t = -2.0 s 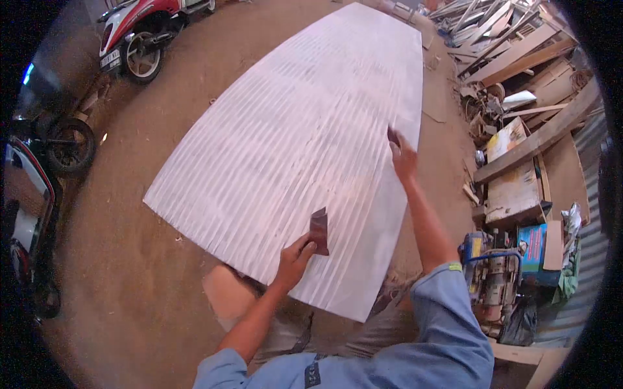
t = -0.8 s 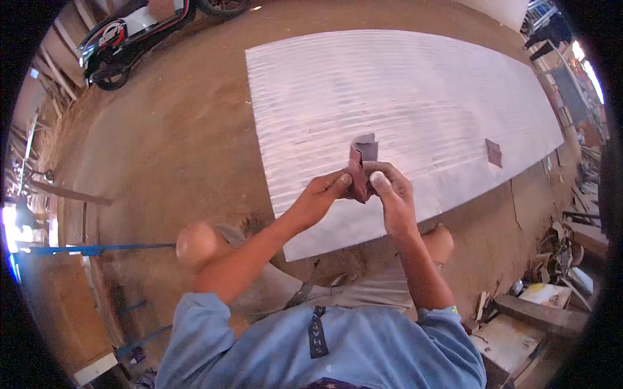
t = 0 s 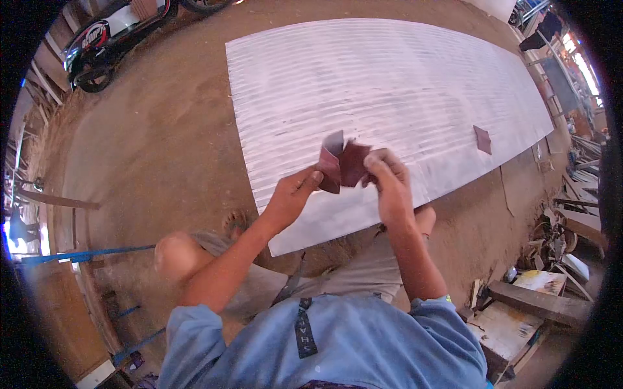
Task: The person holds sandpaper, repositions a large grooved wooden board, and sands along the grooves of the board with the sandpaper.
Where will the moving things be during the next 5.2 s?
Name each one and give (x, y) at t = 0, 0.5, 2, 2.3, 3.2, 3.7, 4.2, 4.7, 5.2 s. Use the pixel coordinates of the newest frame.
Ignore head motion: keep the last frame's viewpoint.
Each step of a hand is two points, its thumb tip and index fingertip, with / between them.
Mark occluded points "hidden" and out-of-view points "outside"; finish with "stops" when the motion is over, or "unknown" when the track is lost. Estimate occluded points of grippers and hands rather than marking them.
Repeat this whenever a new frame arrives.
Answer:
folded maroon sandpaper: (330, 163) (339, 174) (382, 171) (283, 200) (300, 199) (389, 166) (308, 184) (295, 190) (309, 183)
maroon sandpaper square: (354, 163) (429, 136) stops
left hand: (318, 174)/(326, 173) (328, 180)/(333, 181) (249, 134)/(245, 106) (262, 142)/(260, 110) (245, 165)/(244, 140) (261, 172)/(264, 150) (249, 175)/(250, 149) (252, 173)/(252, 150) (258, 165)/(262, 141)
right hand: (374, 158)/(366, 162) (353, 178)/(353, 160) (384, 173)/(380, 169) (293, 202)/(286, 201) (307, 203)/(303, 199) (394, 168)/(389, 163) (312, 188)/(305, 184) (297, 195)/(294, 189) (314, 190)/(308, 186)

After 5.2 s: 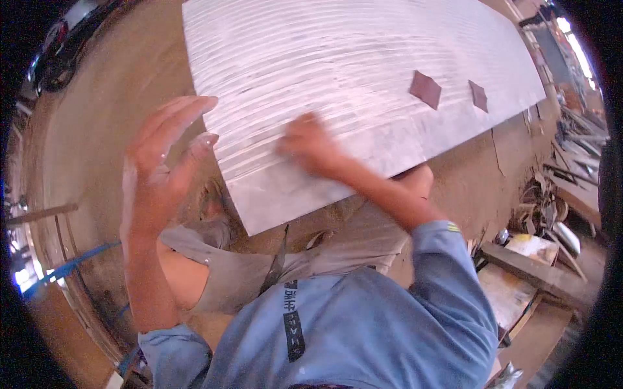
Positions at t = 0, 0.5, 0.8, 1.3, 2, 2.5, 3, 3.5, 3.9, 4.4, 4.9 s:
folded maroon sandpaper: (284, 146) (339, 124) (233, 170) (230, 171) (224, 159) (234, 154) (227, 158) (398, 90) (226, 147) (230, 144) (233, 141)
left hand: (207, 135)/(208, 100) (179, 124)/(173, 88) (192, 115)/(184, 87) (208, 131)/(205, 102) (216, 121)/(212, 92) (188, 126)/(182, 95) (208, 118)/(205, 89) (213, 133)/(214, 98) (210, 116)/(209, 82) (191, 130)/(183, 100) (187, 119)/(180, 93)
right hand: (292, 154)/(283, 150) (341, 128)/(333, 125) (242, 171)/(236, 168) (239, 173)/(233, 168) (231, 161)/(223, 156) (243, 156)/(231, 153) (231, 159)/(225, 156) (406, 94)/(401, 87) (243, 145)/(236, 141) (224, 151)/(213, 146) (245, 144)/(236, 141)

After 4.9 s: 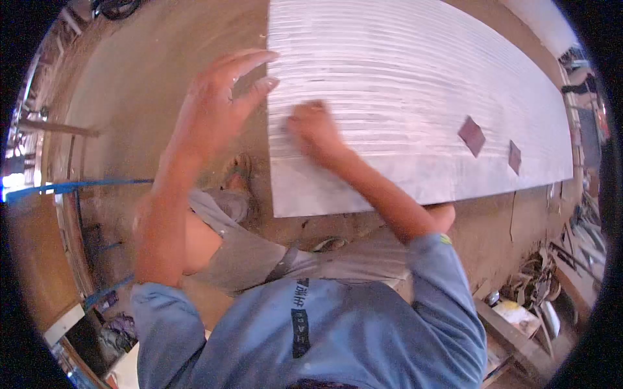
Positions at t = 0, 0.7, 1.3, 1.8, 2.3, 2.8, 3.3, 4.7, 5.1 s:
folded maroon sandpaper: (289, 124) (456, 121) (459, 126) (302, 114) (299, 110) (310, 108) (383, 115) (385, 112) (275, 116)
left hand: (273, 84)/(272, 57) (290, 150)/(278, 148) (286, 151)/(270, 153) (291, 154)/(279, 149) (292, 156)/(284, 150) (291, 157)/(284, 149) (287, 155)/(279, 153) (288, 151)/(284, 149) (290, 149)/(280, 144)
right hand: (299, 131)/(292, 126) (460, 128)/(457, 120) (463, 132)/(458, 123) (314, 122)/(301, 113) (310, 114)/(298, 108) (319, 109)/(307, 109) (391, 117)/(381, 115) (390, 116)/(382, 109) (287, 117)/(281, 112)

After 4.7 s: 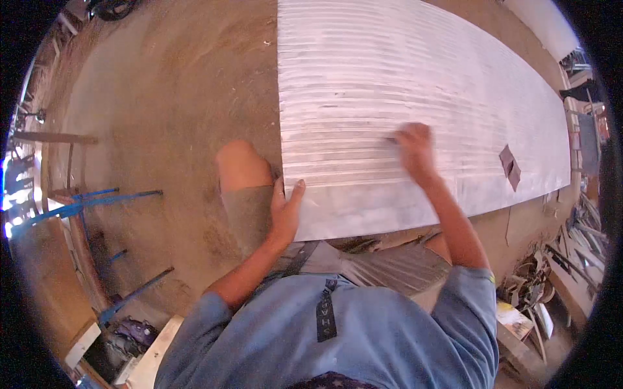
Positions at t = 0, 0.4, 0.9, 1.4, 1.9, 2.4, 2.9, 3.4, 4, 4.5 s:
folded maroon sandpaper: (393, 140) (287, 147) (392, 127) (451, 131) (399, 128) (325, 130) (365, 112) (439, 124) (448, 125) (435, 123)
right hand: (398, 144)/(390, 137) (299, 148)/(293, 143) (398, 133)/(390, 125) (452, 133)/(449, 129) (402, 133)/(395, 128) (331, 137)/(324, 131) (369, 117)/(364, 110) (441, 126)/(438, 120) (451, 127)/(446, 121) (437, 126)/(433, 120)

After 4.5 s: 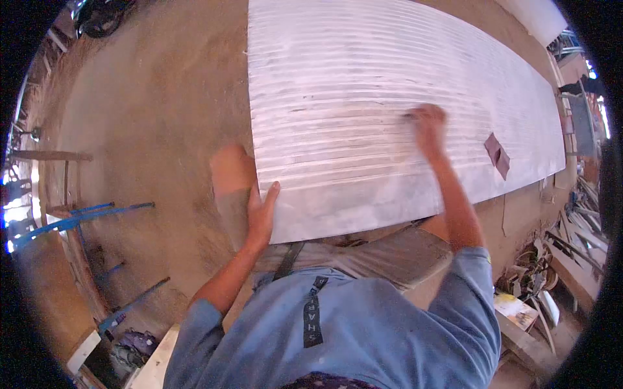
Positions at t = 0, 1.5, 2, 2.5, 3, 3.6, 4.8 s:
folded maroon sandpaper: (410, 117) (289, 113) (346, 105) (317, 109) (248, 117) (281, 113) (400, 99)
left hand: (276, 184)/(268, 175) (275, 184)/(264, 176) (286, 146)/(265, 132) (284, 146)/(264, 131) (283, 144)/(256, 128) (284, 143)/(262, 129) (286, 144)/(273, 134)
right hand: (412, 120)/(407, 114) (294, 118)/(288, 113) (350, 110)/(343, 105) (320, 111)/(314, 105) (259, 123)/(252, 117) (277, 119)/(275, 112) (399, 100)/(394, 95)

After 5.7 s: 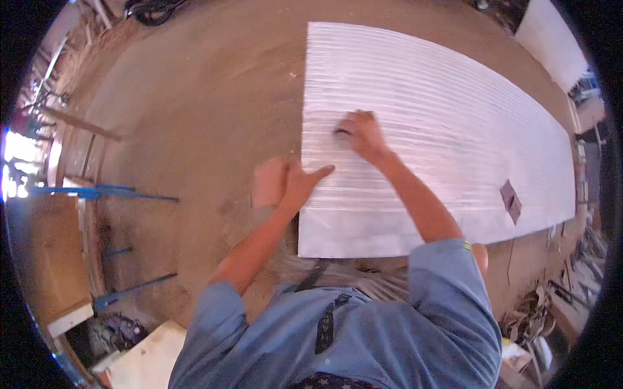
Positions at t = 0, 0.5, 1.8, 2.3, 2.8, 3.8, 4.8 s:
folded maroon sandpaper: (342, 130) (371, 192) (426, 214) (462, 212) (510, 210) (388, 213) (378, 215)
left hand: (337, 171)/(319, 156) (376, 191)/(372, 180) (424, 216)/(430, 214) (460, 213)/(462, 212) (507, 212)/(508, 207) (390, 212)/(393, 211) (376, 214)/(380, 212)
right hand: (346, 133)/(338, 130) (380, 221)/(382, 202) (506, 218)/(510, 217) (505, 224)/(508, 221) (504, 226)/(509, 220) (505, 211)/(514, 209) (500, 213)/(507, 208)

